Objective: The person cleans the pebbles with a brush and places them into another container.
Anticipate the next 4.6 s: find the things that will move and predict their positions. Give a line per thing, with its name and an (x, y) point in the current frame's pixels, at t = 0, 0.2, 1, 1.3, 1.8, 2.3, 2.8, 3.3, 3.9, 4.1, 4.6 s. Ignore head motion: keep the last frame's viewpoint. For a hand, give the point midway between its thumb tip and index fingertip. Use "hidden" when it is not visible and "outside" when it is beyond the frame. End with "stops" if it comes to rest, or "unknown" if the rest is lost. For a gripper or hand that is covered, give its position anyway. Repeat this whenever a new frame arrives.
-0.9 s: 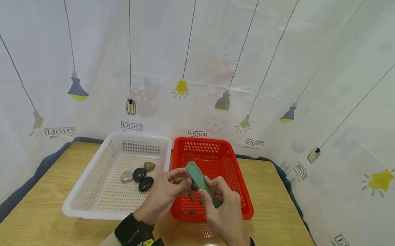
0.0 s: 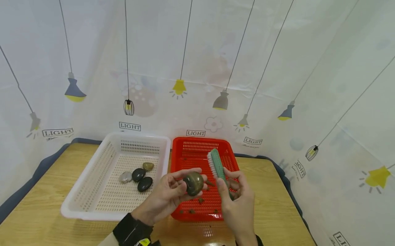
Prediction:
dark olive-brown pebble: (194, 183) (193, 183) (155, 172) (137, 173) (126, 185) (125, 191) (128, 191) stops
left hand: (196, 172) (195, 171) (162, 165) (147, 164) (140, 180) (138, 184) (138, 181) (146, 174) (147, 178) (144, 178) unknown

